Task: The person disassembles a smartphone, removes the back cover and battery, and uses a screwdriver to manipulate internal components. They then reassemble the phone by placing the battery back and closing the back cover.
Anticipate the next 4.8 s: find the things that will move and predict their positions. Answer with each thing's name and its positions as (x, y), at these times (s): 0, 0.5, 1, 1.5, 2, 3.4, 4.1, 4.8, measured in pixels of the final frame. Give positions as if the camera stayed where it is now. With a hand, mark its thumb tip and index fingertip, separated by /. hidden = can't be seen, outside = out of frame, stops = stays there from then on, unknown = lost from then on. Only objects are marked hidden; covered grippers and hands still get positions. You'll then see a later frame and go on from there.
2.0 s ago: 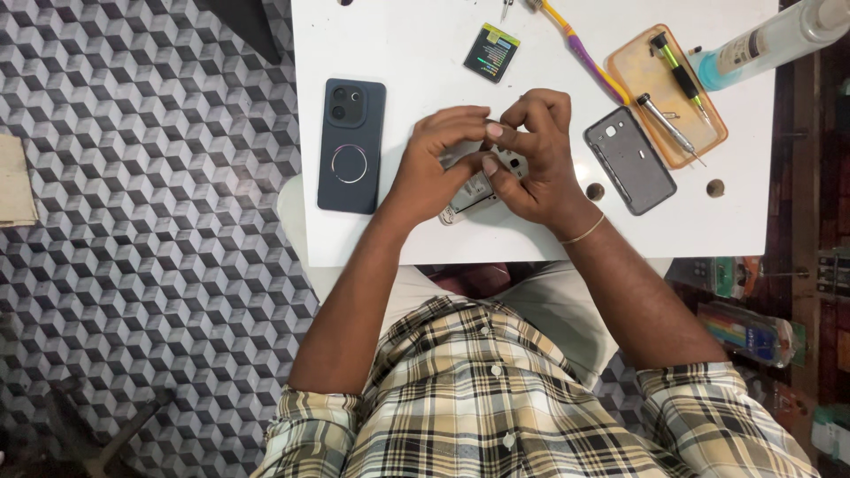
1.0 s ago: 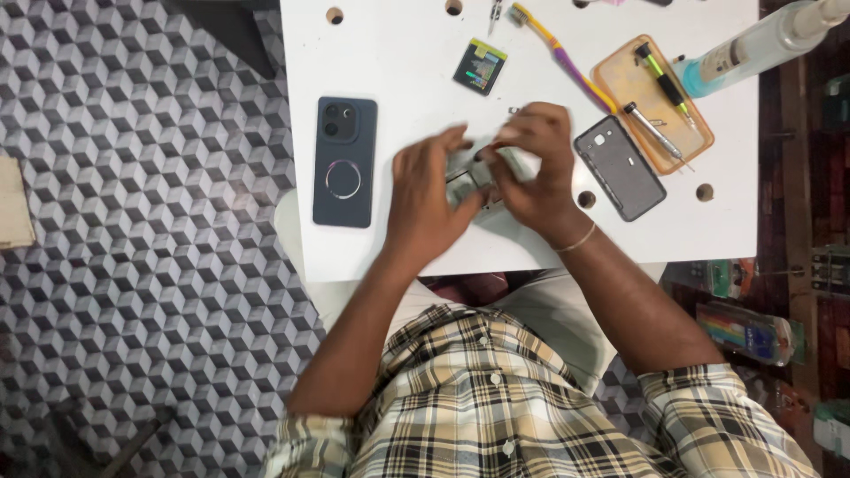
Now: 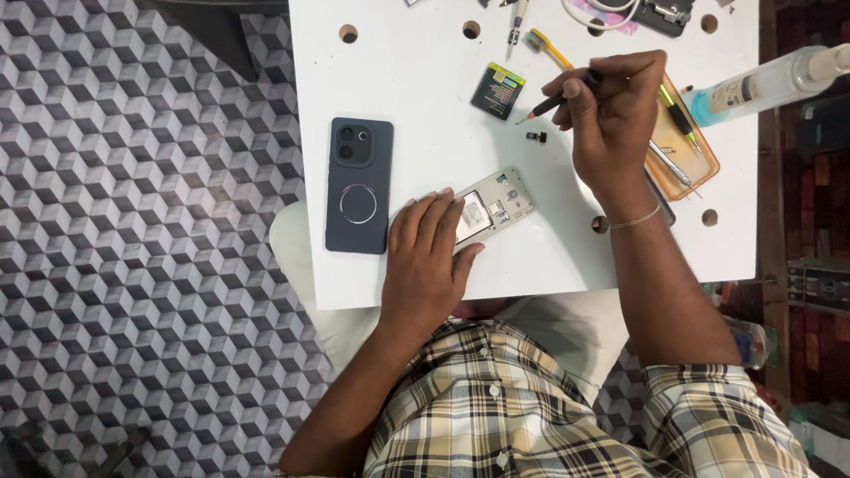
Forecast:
white smartphone body: (481, 210) (481, 210) (481, 210) (483, 201) (490, 195) (504, 183) stops
black and orange screwdriver: (558, 98) (553, 98) (552, 97) (586, 121) (564, 193) (561, 184) (560, 184) (576, 176)
right hand: (570, 79)/(600, 79) (563, 80)/(592, 81) (564, 81)/(592, 82) (621, 102)/(648, 94) (603, 174)/(617, 165) (596, 165)/(612, 159) (592, 166)/(609, 160) (621, 166)/(630, 164)

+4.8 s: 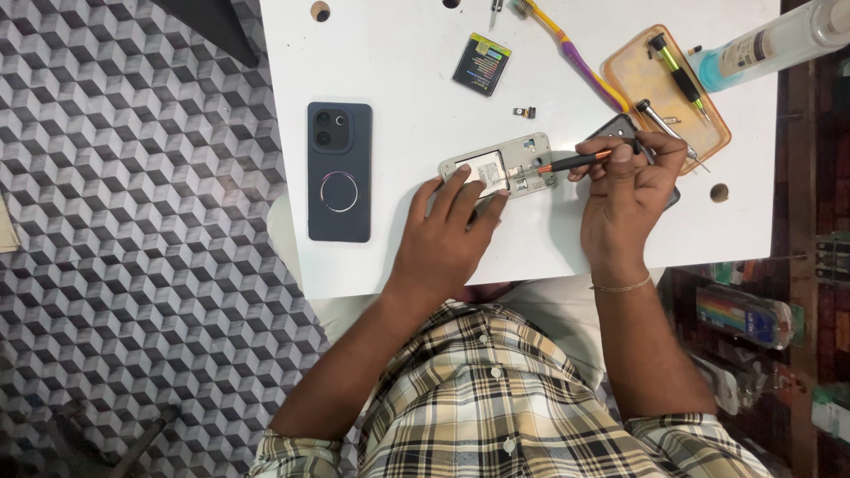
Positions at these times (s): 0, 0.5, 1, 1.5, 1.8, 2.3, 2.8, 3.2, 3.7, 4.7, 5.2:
black and orange screwdriver: (576, 161) (558, 183) (550, 182) (547, 183) (547, 181) (526, 191) (518, 188) stops
left hand: (491, 223)/(497, 192) (481, 218)/(489, 199) (478, 217)/(488, 197) (480, 217)/(487, 198) (479, 217)/(487, 197) (507, 211)/(522, 174) (518, 200)/(507, 178) (509, 196)/(524, 181) (504, 201)/(518, 179) (513, 202)/(513, 186) (510, 202)/(516, 186)
right hand: (624, 148)/(635, 145) (573, 182)/(618, 170) (559, 184)/(600, 168) (558, 182)/(597, 166) (558, 179)/(597, 163) (531, 188)/(551, 183) (515, 193)/(534, 188) (521, 192)/(541, 184) (526, 216)/(511, 183) (529, 208)/(533, 187) (529, 211)/(531, 189)

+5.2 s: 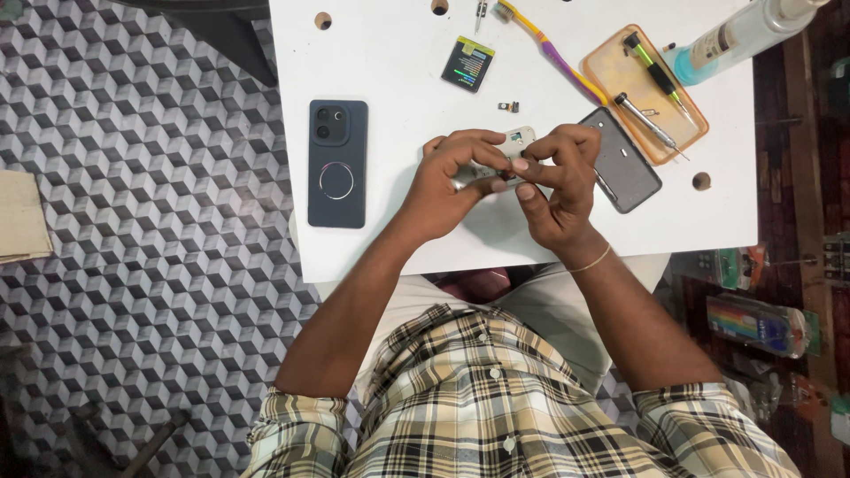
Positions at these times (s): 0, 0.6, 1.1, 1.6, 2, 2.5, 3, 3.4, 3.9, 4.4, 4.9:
black and yellow phone battery: (467, 64) (467, 64) (467, 64) (467, 64) (467, 64) (467, 64) (467, 64) (467, 64) (467, 64) (471, 83) (498, 172)
black and orange screwdriver: (507, 174) (507, 179) (508, 175) (511, 174) (508, 177) (507, 178) (508, 179) (506, 181) (519, 177) (672, 159) (543, 186)
left hand: (502, 187)/(507, 170) (508, 195)/(507, 179) (502, 186)/(513, 172) (502, 182)/(514, 167) (508, 192)/(505, 171) (510, 193)/(505, 176) (506, 194)/(509, 175) (504, 197)/(509, 176) (481, 174)/(496, 134) (478, 93)/(460, 54) (494, 184)/(500, 142)
right hand: (514, 185)/(516, 164) (505, 183)/(512, 167) (508, 180)/(518, 162) (512, 177)/(523, 156) (504, 183)/(520, 163) (504, 183)/(520, 163) (504, 183)/(522, 164) (499, 188)/(515, 165) (526, 168)/(542, 152) (704, 144)/(741, 134) (514, 198)/(524, 173)

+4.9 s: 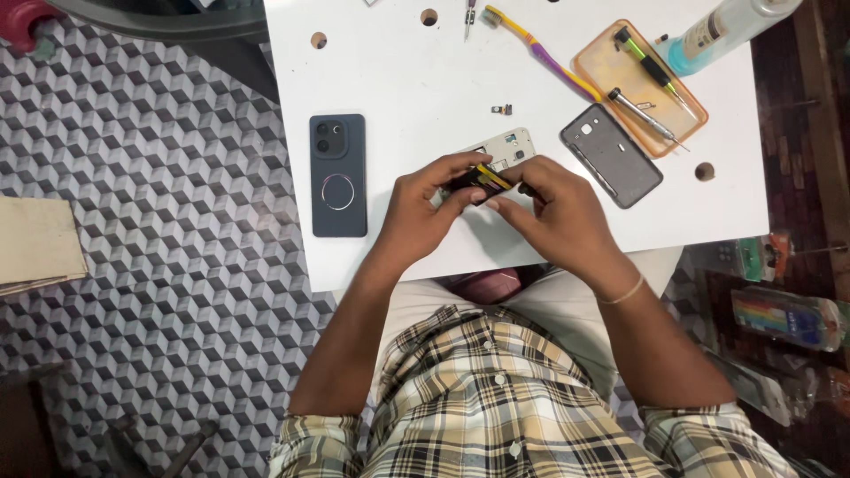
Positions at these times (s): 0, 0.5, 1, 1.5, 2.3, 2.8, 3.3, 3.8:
white smartphone body: (486, 162) (479, 170) (464, 144) (465, 155) (473, 153) (468, 150) (469, 150) (474, 155)
black and yellow phone battery: (481, 181) (531, 153) (488, 122) (453, 136) (458, 129) (493, 78) (506, 108) (485, 112)
black and orange screwdriver: (529, 191) (562, 209) hidden hidden hidden hidden (582, 124) (567, 128)
left hand: (479, 192)/(482, 151) (468, 207)/(450, 155) (479, 190)/(414, 118) (473, 202)/(428, 110) (472, 206)/(439, 114) (472, 207)/(435, 112) (472, 206)/(434, 109) (474, 212)/(449, 114)
right hand: (501, 205)/(509, 179) (555, 160)/(538, 169) (504, 131)/(512, 102) (472, 133)/(461, 118) (469, 147)/(476, 117) (527, 98)/(534, 82) (539, 121)/(545, 103) (518, 131)/(527, 110)

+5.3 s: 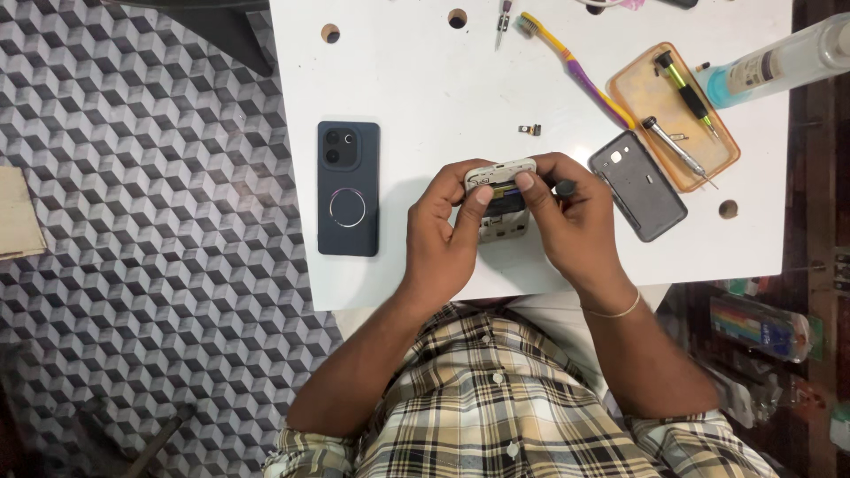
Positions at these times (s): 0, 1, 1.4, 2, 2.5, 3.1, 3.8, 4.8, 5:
white smartphone body: (502, 199) (493, 182) (488, 194) (495, 181) (487, 204) (502, 176) (512, 173) (477, 189) (477, 189)
black and yellow phone battery: (503, 199) hidden hidden (499, 175) (484, 192) (485, 162) (494, 165) (486, 167) hidden
black phone back cover: (639, 186) (639, 186) (639, 186) (639, 186) (639, 186) (639, 186) (649, 179) (613, 173) (501, 174)
black and orange screwdriver: (566, 190) (573, 226) (540, 255) (575, 171) (553, 167) (596, 166) (565, 229) stops
left hand: (488, 189)/(494, 171) (478, 216)/(497, 190) (472, 223)/(494, 210) (478, 165)/(485, 141) (487, 163)/(492, 141) (495, 161)/(480, 109) (510, 231)/(506, 185) (540, 219)/(513, 214) (490, 233)/(457, 229)
right hand: (520, 177)/(515, 179) (528, 205)/(527, 190) (533, 226)/(522, 217) (520, 163)/(525, 145) (511, 174)/(513, 165) (590, 172)/(604, 144) (675, 152)/(680, 153) (646, 168)/(644, 168) (518, 150)/(515, 144)

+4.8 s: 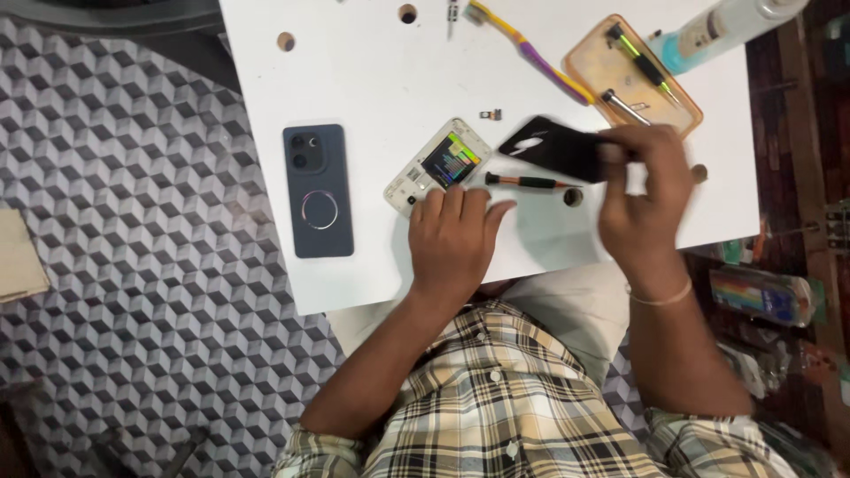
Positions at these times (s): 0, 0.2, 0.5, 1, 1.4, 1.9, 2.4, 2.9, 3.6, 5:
white smartphone body: (437, 169) (437, 169) (437, 169) (437, 169) (424, 172) (432, 167) (409, 160) (408, 144) (445, 141) (424, 127)
black phone back cover: (560, 150) (457, 160) (442, 165) (445, 164) (441, 170) (442, 173) (429, 169) (428, 155) (442, 152) (427, 149)
left hand: (508, 206)/(481, 203) (459, 224)/(426, 221) (441, 223)/(395, 173) (431, 216)/(408, 183) (426, 216)/(407, 190) (427, 213)/(401, 176) (411, 174)/(401, 166) (403, 171)/(393, 162) (431, 151)/(424, 133) (400, 149)/(396, 138)
right hand: (603, 145)/(600, 146) (480, 140)/(476, 134) (445, 144)/(434, 138) (440, 130)/(438, 121) (436, 143)/(440, 130) (436, 152)/(443, 130) (439, 165)/(457, 131) (460, 123)/(459, 128) (466, 133)/(463, 128) (442, 152)/(440, 127)

